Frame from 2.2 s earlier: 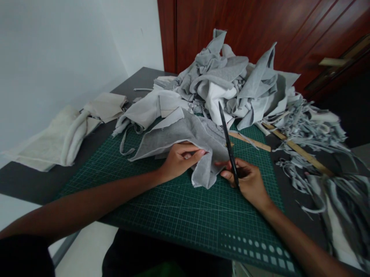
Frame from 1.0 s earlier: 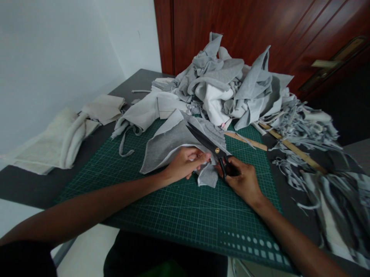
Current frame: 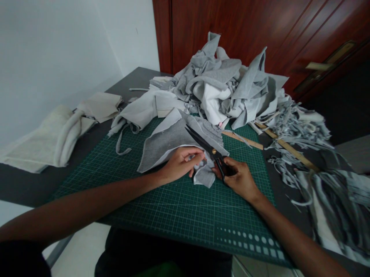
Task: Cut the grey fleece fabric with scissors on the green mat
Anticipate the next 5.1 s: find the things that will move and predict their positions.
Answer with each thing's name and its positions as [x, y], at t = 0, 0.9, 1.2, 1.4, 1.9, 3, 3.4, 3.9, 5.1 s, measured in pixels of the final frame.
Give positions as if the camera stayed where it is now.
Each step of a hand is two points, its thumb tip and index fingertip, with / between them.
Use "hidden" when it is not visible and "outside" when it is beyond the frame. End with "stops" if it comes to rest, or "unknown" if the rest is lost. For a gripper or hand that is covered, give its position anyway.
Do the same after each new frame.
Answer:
black tailor's scissors: [214, 152] [227, 147] [224, 148] [226, 150] [224, 151] [225, 148] [226, 147] [223, 147] [222, 151]
grey fleece fabric piece: [183, 138] [187, 132] [190, 142] [190, 143] [189, 145] [191, 144] [192, 146] [192, 145] [189, 144]
left hand: [206, 156]/[205, 160] [197, 146]/[196, 152] [188, 137]/[186, 145] [188, 138]/[186, 147] [187, 136]/[185, 145] [191, 138]/[191, 141] [193, 139]/[192, 142] [193, 138]/[191, 143] [185, 139]/[180, 148]
right hand: [213, 171]/[221, 173] [225, 167]/[233, 169] [231, 166]/[233, 163] [231, 167]/[234, 164] [234, 167]/[234, 164] [236, 163]/[239, 162] [240, 163]/[241, 162] [236, 163]/[239, 161] [233, 169]/[234, 168]

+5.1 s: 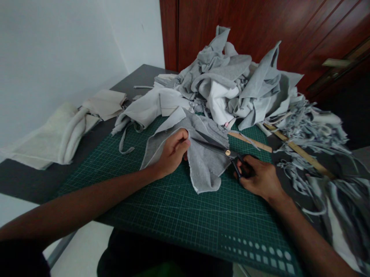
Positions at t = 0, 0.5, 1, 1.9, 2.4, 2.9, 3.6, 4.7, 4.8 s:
black tailor's scissors: [228, 152] [226, 153] [226, 153] [224, 153] [220, 153] [217, 154] [220, 151] [221, 156] [221, 156]
right hand: [239, 172]/[241, 171] [240, 172]/[240, 172] [240, 172]/[240, 171] [239, 172]/[240, 171] [235, 176]/[235, 174] [233, 177]/[230, 173] [229, 172]/[232, 173] [238, 177]/[237, 175] [239, 176]/[237, 175]

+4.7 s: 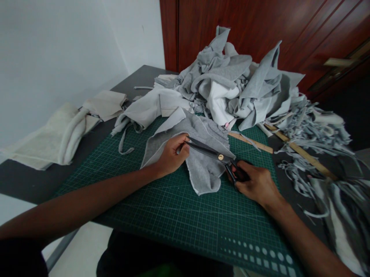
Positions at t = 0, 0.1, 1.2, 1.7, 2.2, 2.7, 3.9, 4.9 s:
black tailor's scissors: [221, 157] [221, 157] [227, 152] [222, 156] [222, 156] [223, 157] [223, 155] [221, 153]
right hand: [239, 178]/[237, 176] [239, 177]/[238, 176] [240, 171]/[242, 176] [237, 175]/[237, 177] [237, 176]/[238, 177] [235, 173]/[239, 177] [238, 170]/[240, 174] [232, 173]/[234, 176]

